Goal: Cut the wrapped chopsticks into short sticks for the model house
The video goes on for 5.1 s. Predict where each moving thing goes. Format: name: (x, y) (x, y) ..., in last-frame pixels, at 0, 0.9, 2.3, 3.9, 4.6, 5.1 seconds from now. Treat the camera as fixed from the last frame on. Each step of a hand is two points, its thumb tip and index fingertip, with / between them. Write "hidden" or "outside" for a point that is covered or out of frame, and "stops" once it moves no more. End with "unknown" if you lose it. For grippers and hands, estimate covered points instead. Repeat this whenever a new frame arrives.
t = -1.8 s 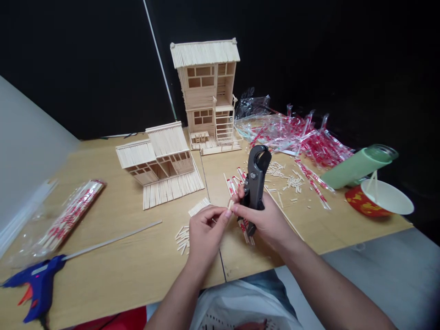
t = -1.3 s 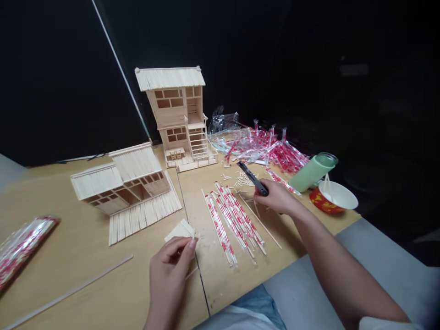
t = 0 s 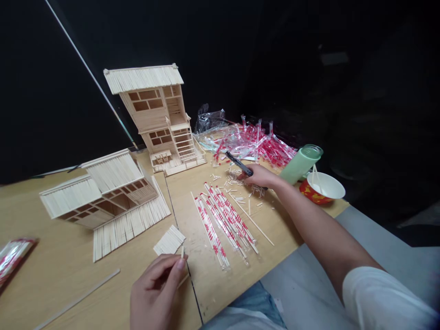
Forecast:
black cutting pliers: (241, 165) (222, 166) (200, 206) hidden (248, 166) (239, 169)
short wooden measuring stick: (183, 253) (182, 252) (184, 237) hidden hidden hidden
left hand: (185, 261)/(185, 268) (184, 261)/(186, 266) (186, 242)/(192, 245) unknown
right hand: (246, 181)/(242, 177) (232, 178)/(229, 171) (181, 238)/(191, 222) unknown

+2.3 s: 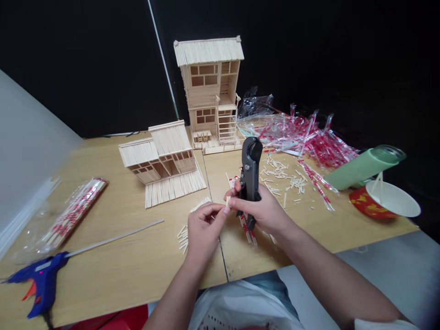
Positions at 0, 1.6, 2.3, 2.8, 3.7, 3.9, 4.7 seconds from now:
black cutting pliers: (250, 178) hidden (290, 158) (280, 158) (254, 254) (251, 261) (264, 270)
short wooden measuring stick: (227, 204) hidden hidden hidden (218, 270) (216, 278) (222, 287)
short wooden stick: hidden hidden hidden hidden (220, 270) (218, 278) (224, 286)

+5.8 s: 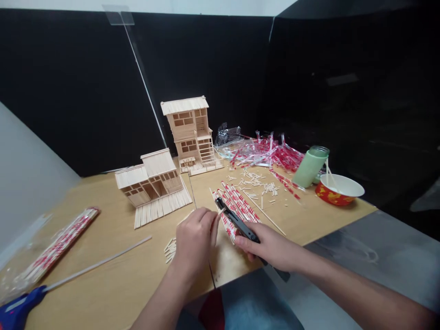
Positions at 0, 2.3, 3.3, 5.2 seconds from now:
black cutting pliers: (241, 225) (253, 180) (238, 204) (279, 175)
short wooden measuring stick: (220, 213) (184, 245) (221, 227) hidden
left hand: (218, 216)/(217, 219) (188, 252)/(184, 253) (224, 232)/(228, 237) unknown
right hand: (232, 237)/(241, 245) (259, 189)/(261, 184) (222, 226)/(229, 217) (282, 189)/(282, 184)

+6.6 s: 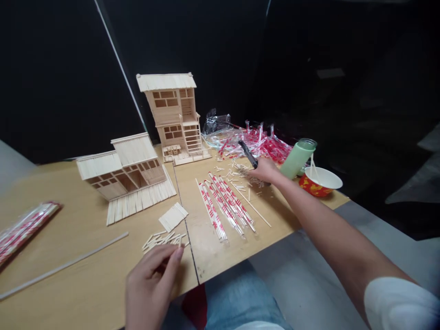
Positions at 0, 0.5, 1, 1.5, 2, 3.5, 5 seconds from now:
black cutting pliers: (249, 156) (220, 197) (225, 200) (224, 201) (227, 203) (235, 187) (225, 206)
short wooden measuring stick: (181, 242) (200, 228) (203, 229) (205, 232) (202, 233) (211, 223) (207, 236)
short wooden stick: hidden hidden hidden hidden hidden (224, 209) (207, 233)
left hand: (182, 250)/(183, 254) (203, 233)/(208, 232) (206, 234)/(210, 236) (206, 235)/(209, 234) (207, 238)/(209, 239) (210, 229)/(214, 231) (210, 239)/(213, 242)
right hand: (246, 176)/(249, 172) (200, 227)/(210, 213) (203, 230)/(213, 215) (203, 229)/(214, 213) (199, 235)/(213, 220) (222, 208)/(228, 198) (206, 236)/(215, 219)

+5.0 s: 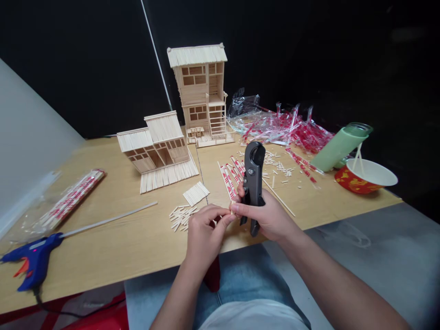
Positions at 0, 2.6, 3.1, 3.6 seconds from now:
black cutting pliers: (253, 184) (279, 139) (259, 148) (260, 153)
right hand: (232, 209)/(241, 196) (279, 154)/(281, 149) (266, 161)/(267, 155) (268, 167)/(267, 161)

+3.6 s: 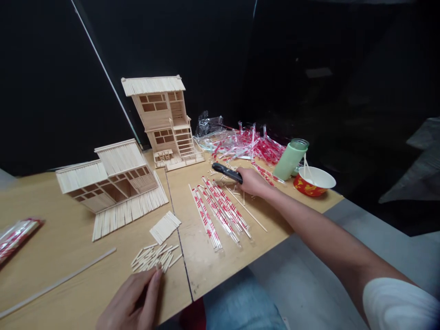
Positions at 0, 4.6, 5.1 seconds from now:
black cutting pliers: (229, 173) (253, 175) (244, 194)
right hand: (238, 186)/(237, 180) (243, 183)/(247, 187) (236, 202)/(249, 196)

